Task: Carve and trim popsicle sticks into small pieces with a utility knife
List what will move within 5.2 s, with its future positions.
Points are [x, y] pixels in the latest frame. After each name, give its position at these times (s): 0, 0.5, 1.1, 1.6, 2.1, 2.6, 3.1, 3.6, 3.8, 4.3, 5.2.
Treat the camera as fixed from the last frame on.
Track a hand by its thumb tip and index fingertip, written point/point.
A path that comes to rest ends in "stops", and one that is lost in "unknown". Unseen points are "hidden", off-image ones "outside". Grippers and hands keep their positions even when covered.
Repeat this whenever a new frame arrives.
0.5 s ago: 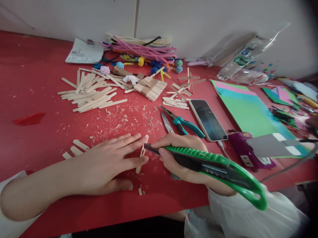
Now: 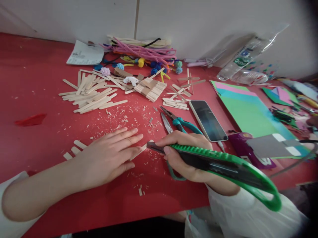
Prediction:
green and black utility knife: [216, 164] [202, 170] [192, 145] [201, 158] [196, 176] [184, 131] [200, 146] [202, 153] [202, 152] [193, 139] [200, 143]
left hand: [135, 161]/[141, 149] [134, 156]/[127, 163] [132, 156]/[131, 160] [129, 160]/[134, 161] [131, 158]/[133, 160] [128, 160]/[133, 163] [130, 159]/[138, 157] [133, 159]/[133, 161] [134, 158]/[133, 162] [132, 160]/[135, 160] [131, 160]/[134, 162]
right hand: [166, 148]/[158, 150] [159, 154]/[150, 154] [154, 145]/[152, 149] [157, 147]/[152, 149] [151, 157]/[148, 160] [157, 135]/[157, 138] [157, 143]/[154, 145] [156, 145]/[154, 150] [155, 145]/[153, 149] [156, 139]/[157, 143] [159, 139]/[158, 145]

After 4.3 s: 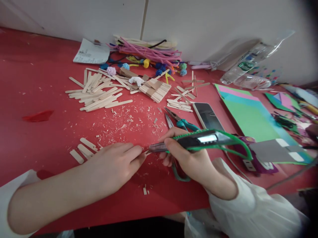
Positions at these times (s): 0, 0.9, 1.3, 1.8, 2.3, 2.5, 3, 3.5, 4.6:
green and black utility knife: [200, 141] [208, 145] [221, 155] [210, 170] [200, 188] [203, 146] [208, 164] [205, 166] [194, 190]
left hand: [137, 159]/[140, 160] [137, 159]/[138, 162] [138, 188]/[148, 160] [137, 203]/[151, 158] [135, 201]/[151, 158] [133, 201]/[150, 159] [134, 199]/[151, 159] stops
right hand: [163, 140]/[163, 144] [166, 139]/[165, 146] [170, 143]/[164, 145] [165, 150]/[159, 151] [162, 157]/[156, 159] [164, 144]/[160, 148] [165, 146]/[159, 148] [163, 147]/[158, 152] [159, 163]/[154, 162]

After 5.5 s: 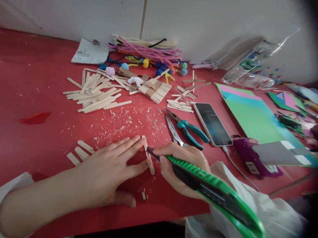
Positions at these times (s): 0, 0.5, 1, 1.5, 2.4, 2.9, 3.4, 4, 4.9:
green and black utility knife: [205, 185] [209, 162] [209, 167] [205, 182] [217, 136] [213, 108] [203, 116] [184, 145] [196, 174]
slotted wooden popsicle stick: [149, 155] [147, 156] [145, 157] [144, 157] [144, 155] [140, 150] [138, 150] [137, 150] hidden
left hand: [133, 205]/[149, 163] [132, 204]/[148, 163] [132, 195]/[146, 168] [132, 173]/[142, 171] [135, 177]/[140, 172] [132, 145]/[133, 133] [135, 162]/[146, 135] [133, 164]/[150, 134] unknown
right hand: [162, 158]/[156, 158] [166, 148]/[160, 149] [165, 157]/[159, 157] [163, 164]/[155, 166] [180, 126]/[175, 132] [192, 102]/[189, 105] [181, 109]/[180, 118] [159, 151]/[150, 149] [155, 153]/[146, 152]

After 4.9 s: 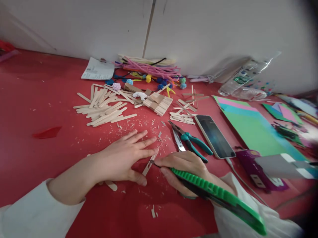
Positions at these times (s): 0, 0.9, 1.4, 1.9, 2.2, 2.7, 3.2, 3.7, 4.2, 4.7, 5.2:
green and black utility knife: [208, 191] [198, 153] [208, 181] [209, 189] [204, 177] [206, 183] [204, 169] [223, 159] [228, 166] [212, 172] [212, 179]
slotted wooden popsicle stick: hidden hidden [149, 164] [149, 165] [149, 165] [150, 164] [148, 166] [151, 161] [154, 167] [157, 164] [157, 164]
right hand: [165, 167]/[156, 167] [163, 151]/[161, 159] [164, 167]/[157, 166] [164, 174]/[155, 173] [164, 167]/[156, 165] [165, 168]/[157, 168] [162, 161]/[156, 162] [178, 146]/[171, 148] [177, 149]/[170, 150] [169, 156]/[162, 158] [168, 158]/[163, 162]

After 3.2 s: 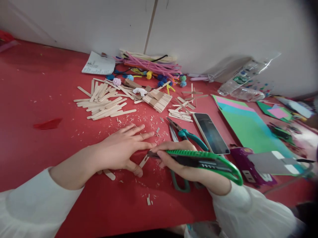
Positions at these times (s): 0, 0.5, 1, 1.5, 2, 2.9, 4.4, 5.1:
green and black utility knife: [197, 161] [216, 151] [219, 158] [205, 164] [204, 170] [205, 172] [225, 117] [191, 135]
slotted wooden popsicle stick: [146, 159] [149, 155] [152, 160] [154, 157] [154, 157] [155, 156] [140, 105] [151, 108]
left hand: [141, 176]/[155, 147] [152, 182]/[151, 137] [131, 197]/[152, 160] [138, 213]/[156, 167] [139, 215]/[157, 165] [147, 213]/[157, 166] [143, 107]/[140, 103] [151, 111]/[147, 112]
right hand: [158, 153]/[152, 155] [174, 139]/[167, 142] [173, 142]/[167, 144] [165, 148]/[158, 151] [165, 151]/[159, 154] [164, 151]/[159, 155] [209, 99]/[194, 103] [171, 120]/[169, 104]

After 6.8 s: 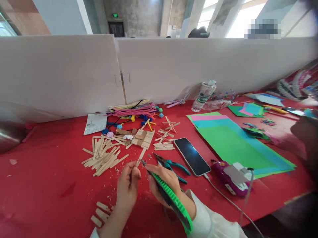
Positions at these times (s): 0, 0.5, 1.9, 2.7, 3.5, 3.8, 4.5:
left hand: [138, 168]/[138, 167] [138, 168]/[138, 171] [142, 169]/[143, 171] [140, 169]/[140, 174] stops
right hand: [153, 174]/[145, 168] [152, 178]/[145, 172] [155, 174]/[149, 168] [153, 176]/[146, 171] [150, 177]/[149, 172] [153, 174]/[152, 169] [147, 180]/[143, 173]

